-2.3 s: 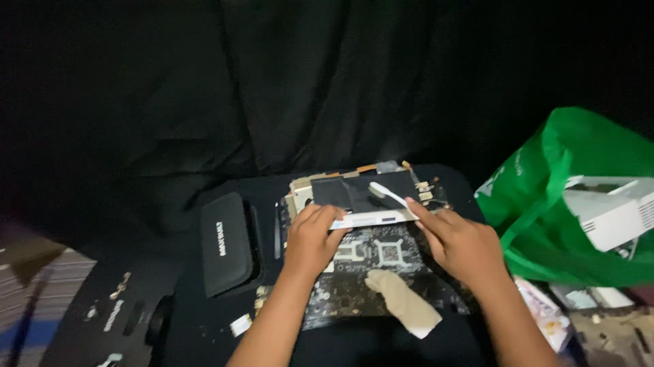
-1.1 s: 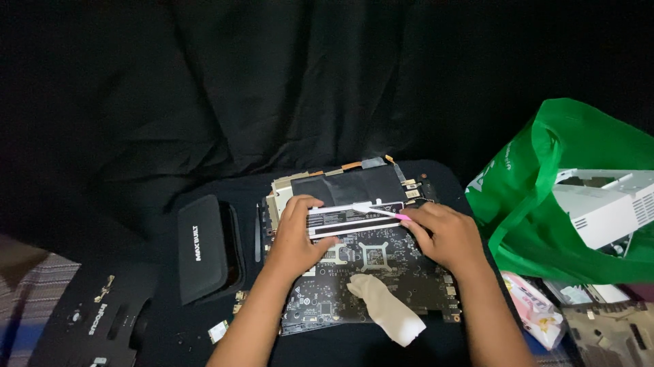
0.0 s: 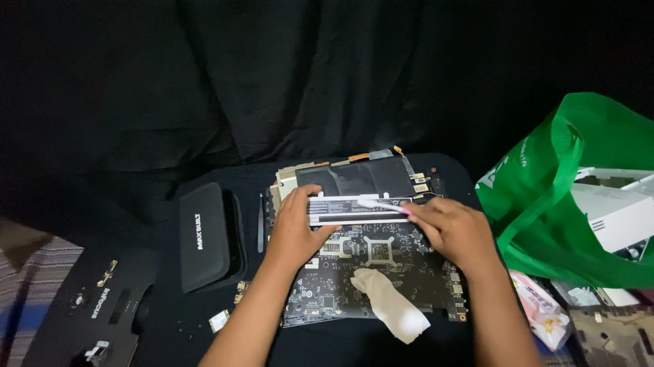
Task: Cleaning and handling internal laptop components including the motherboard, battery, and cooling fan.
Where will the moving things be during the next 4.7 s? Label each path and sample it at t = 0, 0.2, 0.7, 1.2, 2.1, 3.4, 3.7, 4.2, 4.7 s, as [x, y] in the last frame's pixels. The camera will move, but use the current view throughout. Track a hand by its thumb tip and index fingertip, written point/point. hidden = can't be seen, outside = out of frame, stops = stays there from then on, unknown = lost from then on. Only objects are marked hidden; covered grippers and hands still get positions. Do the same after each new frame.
white laptop battery with black label: [358, 210] [358, 210] [361, 211] [363, 211] [361, 209] [344, 206] [342, 207] [358, 209] [378, 203]
pink and white toothbrush: [403, 210] [403, 214] [414, 213] [460, 190] [458, 211] stops
white cleaning wipe: [390, 304] [390, 304] [390, 304] [390, 304] [390, 304] [362, 233] [356, 235] [378, 237] [345, 239]
left hand: [334, 228]/[318, 190] [334, 228]/[318, 191] [336, 227]/[325, 189] [337, 226]/[329, 195] stops
right hand: [411, 219]/[406, 214] [414, 220]/[406, 214] [425, 222]/[418, 215] [461, 204]/[461, 194] [410, 262]/[406, 243] [363, 214]/[353, 217] [363, 213]/[352, 218] [382, 218]/[369, 205] [357, 220]/[344, 214]

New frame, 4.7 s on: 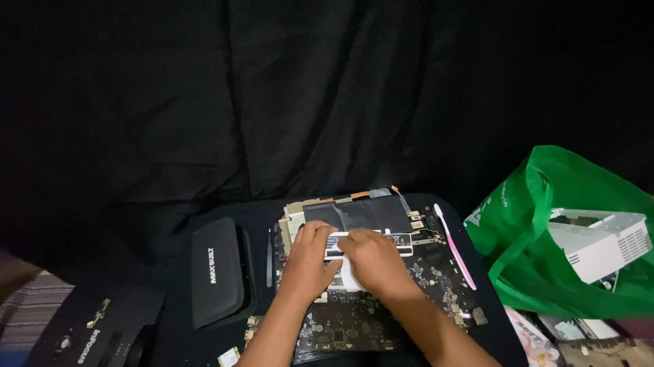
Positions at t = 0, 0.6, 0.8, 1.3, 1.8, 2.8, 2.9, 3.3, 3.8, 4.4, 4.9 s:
white laptop battery with black label: [380, 240] [376, 240] [359, 246] [364, 247] [366, 247] [364, 246] [365, 246] [374, 241] [363, 245] [356, 246] [381, 242]
white cleaning wipe: [349, 274] [345, 280] [359, 276] [401, 276] [399, 276] [397, 275] [393, 276] [343, 285] [374, 285] [364, 279] [380, 274]
right hand: [360, 256]/[348, 250] [348, 256]/[348, 260] [371, 258]/[366, 262] [413, 257]/[403, 257] [408, 257]/[401, 258] [407, 258]/[398, 259] [404, 257]/[396, 258] [352, 260]/[344, 261] [380, 260]/[372, 256] [367, 249]/[359, 251] [343, 255]/[336, 248]

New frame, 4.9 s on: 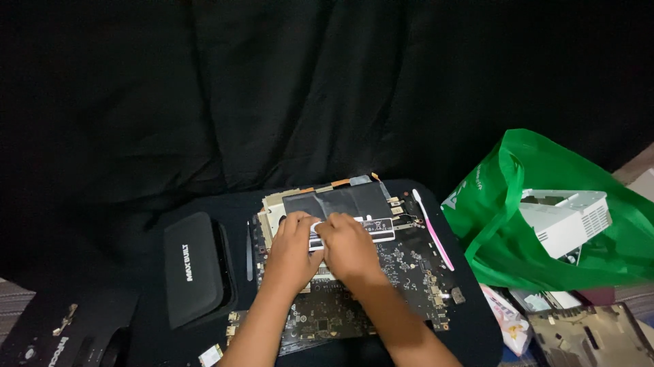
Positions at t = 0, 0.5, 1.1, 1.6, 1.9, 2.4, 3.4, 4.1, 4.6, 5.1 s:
white laptop battery with black label: [364, 228] [346, 234] [351, 231] [358, 229] [364, 229] [342, 234] [342, 236] [336, 235] [344, 234] [337, 231]
white cleaning wipe: [363, 260] [378, 254] [306, 228] [325, 241] [336, 250] [354, 263] [357, 259] [365, 255] [370, 252] [330, 241]
right hand: [326, 243]/[319, 237] [383, 236]/[375, 236] [316, 251]/[311, 247] [319, 248]/[314, 238] [325, 245]/[321, 238] [359, 240]/[349, 238] [362, 240]/[354, 234] [344, 243]/[336, 237] [372, 235]/[365, 231] [343, 244]/[335, 241]

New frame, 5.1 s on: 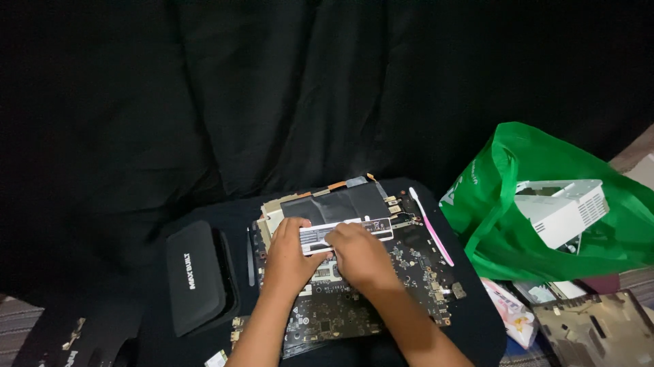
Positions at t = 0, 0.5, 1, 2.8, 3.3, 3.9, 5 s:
white laptop battery with black label: [335, 231] [352, 227] [344, 234] [356, 238] [356, 237] [379, 236] hidden
white cleaning wipe: [329, 242] [345, 252] [362, 262] [435, 246] stops
left hand: [327, 258]/[308, 227] [320, 252]/[308, 227] [329, 257]/[308, 227] [317, 245]/[329, 239] [318, 245]/[330, 238] [329, 247]/[341, 239] [316, 245]/[299, 235]
right hand: [343, 244]/[335, 241] [331, 246]/[322, 244] [367, 238]/[360, 235] unknown

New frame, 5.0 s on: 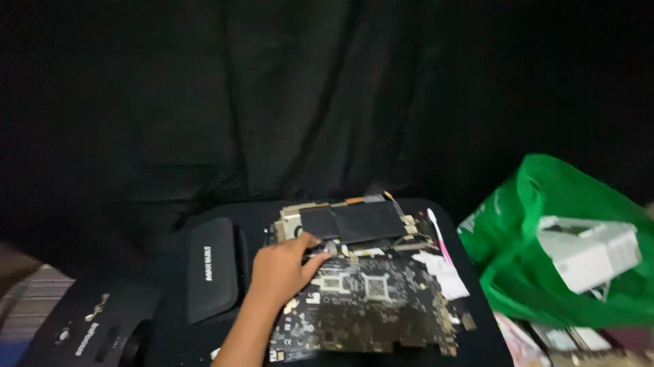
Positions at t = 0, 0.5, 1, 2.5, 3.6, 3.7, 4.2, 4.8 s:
cooling fan with copper heatsink: [292, 222] [292, 222] [292, 222] [292, 222] [300, 219] [302, 218] [335, 215] [317, 191]
flat black rectangular panel: [353, 222] [353, 222] [353, 222] [353, 222] [355, 216] [356, 216] [393, 182] [404, 254]
left hand: [328, 257]/[313, 244] [321, 248]/[308, 244] [301, 240]/[298, 236] [320, 244]/[286, 213] [319, 251]/[277, 203] [311, 239]/[279, 205] [303, 239]/[288, 207] [281, 222]/[264, 200]

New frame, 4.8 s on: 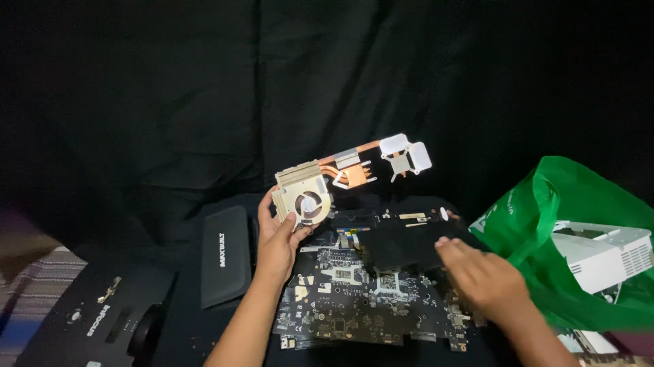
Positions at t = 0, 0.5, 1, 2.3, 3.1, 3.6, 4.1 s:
pink and white toothbrush: [456, 243] [456, 243] hidden [453, 241] [372, 221] [362, 190] [372, 186]
cooling fan with copper heatsink: [329, 182] [338, 186] [343, 196] [342, 201] [344, 205] [337, 211] [349, 217]
flat black rectangular panel: [419, 245] [375, 211] [375, 217] stops
left hand: [293, 212]/[277, 189] [295, 213]/[279, 189] [297, 216]/[284, 191] [312, 226]/[302, 205] [320, 230]/[315, 209] [319, 231]/[316, 210] [314, 226]/[303, 209]
right hand: [456, 266]/[440, 246] [387, 231]/[375, 216] [453, 218]/[437, 208] [457, 252]/[459, 249] [399, 236]/[375, 217] [393, 198]/[370, 178] [366, 208]/[361, 191]

